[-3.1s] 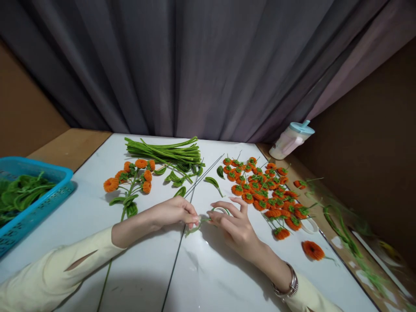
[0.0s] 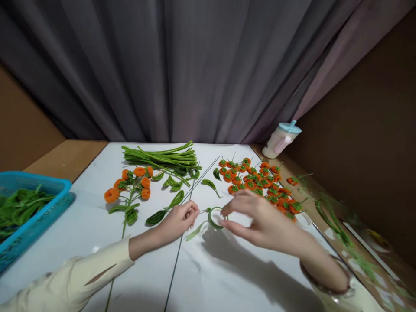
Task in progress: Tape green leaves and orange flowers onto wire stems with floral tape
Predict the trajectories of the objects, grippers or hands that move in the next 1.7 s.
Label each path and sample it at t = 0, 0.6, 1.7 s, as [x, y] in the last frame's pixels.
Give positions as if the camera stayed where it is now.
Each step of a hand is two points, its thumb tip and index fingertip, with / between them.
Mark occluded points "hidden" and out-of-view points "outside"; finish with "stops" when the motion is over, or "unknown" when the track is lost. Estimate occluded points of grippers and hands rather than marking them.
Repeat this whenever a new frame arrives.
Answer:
green floral tape roll: hidden [254, 230] [276, 234]
small green bud on short wire: [206, 211] [206, 216] [212, 222]
left hand: [199, 212]/[197, 217] [199, 214]/[195, 220] [203, 224]/[200, 224]

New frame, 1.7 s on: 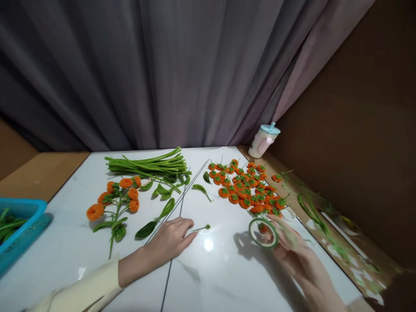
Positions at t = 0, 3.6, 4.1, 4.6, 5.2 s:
green floral tape roll: [263, 232] hidden hidden [230, 227] [237, 242]
assembled orange flower spray with leaves: [118, 208] [120, 211] [123, 211] [128, 211] [128, 211]
left hand: [195, 231]/[193, 231] [122, 233]/[115, 253] [123, 236]/[115, 254] [112, 249]/[88, 275] [209, 214]/[205, 209]

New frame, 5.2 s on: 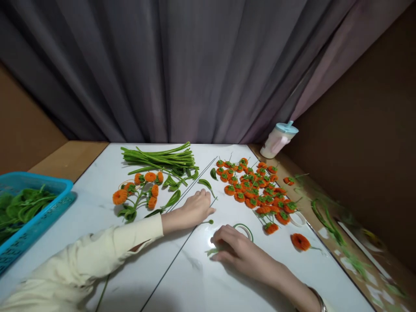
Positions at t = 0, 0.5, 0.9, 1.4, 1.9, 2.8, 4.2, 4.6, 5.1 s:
long dark wire stem: [180, 251] [177, 251] [163, 254] [166, 255] [164, 265] [162, 274] [167, 258] stops
left hand: [213, 208]/[209, 204] [202, 204]/[206, 207] [200, 188]/[197, 190] [200, 202]/[198, 209] [202, 216]/[201, 224] [201, 225]/[206, 214] [205, 216]/[199, 229] [205, 218]/[198, 229] [205, 227]/[201, 239]
right hand: [215, 251]/[214, 247] [221, 215]/[217, 220] [219, 240]/[217, 234] [206, 225]/[210, 227] [210, 211]/[211, 217] [209, 211]/[210, 218] [207, 216]/[209, 214] [204, 224]/[208, 222] [205, 231]/[204, 238]

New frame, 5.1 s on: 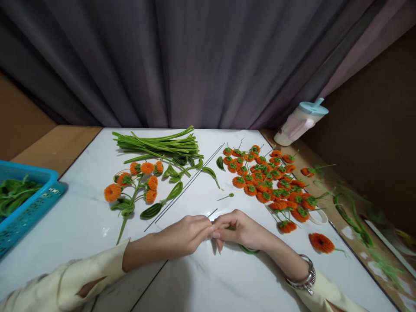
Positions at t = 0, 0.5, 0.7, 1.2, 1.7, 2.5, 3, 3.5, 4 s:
left hand: [210, 227]/[206, 241] [211, 235]/[207, 247] [211, 234]/[206, 246] [209, 228]/[202, 239] [211, 230]/[207, 238] [211, 236]/[207, 245] [208, 231]/[202, 239] [206, 227]/[201, 234] [202, 212]/[201, 221]
right hand: [211, 233]/[210, 239] [215, 238]/[214, 245] [213, 236]/[215, 246] [209, 231]/[211, 247] [213, 234]/[214, 239] [212, 238]/[215, 250] [212, 230]/[221, 251] [214, 230]/[217, 246] [211, 223]/[211, 236]

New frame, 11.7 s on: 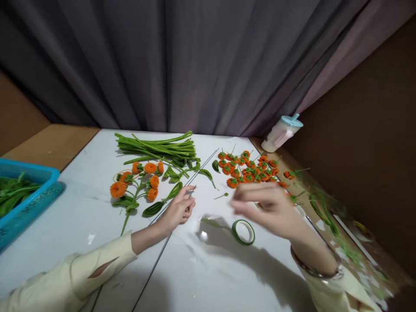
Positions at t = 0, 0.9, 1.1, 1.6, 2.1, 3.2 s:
long dark wire stem: [164, 246] [163, 254] [165, 261] [165, 263] [165, 264] [168, 258]
left hand: [195, 197]/[196, 189] [202, 204]/[206, 201] [201, 211]/[202, 194] [200, 214]/[204, 201] [200, 215]/[205, 203] [201, 210]/[207, 205]

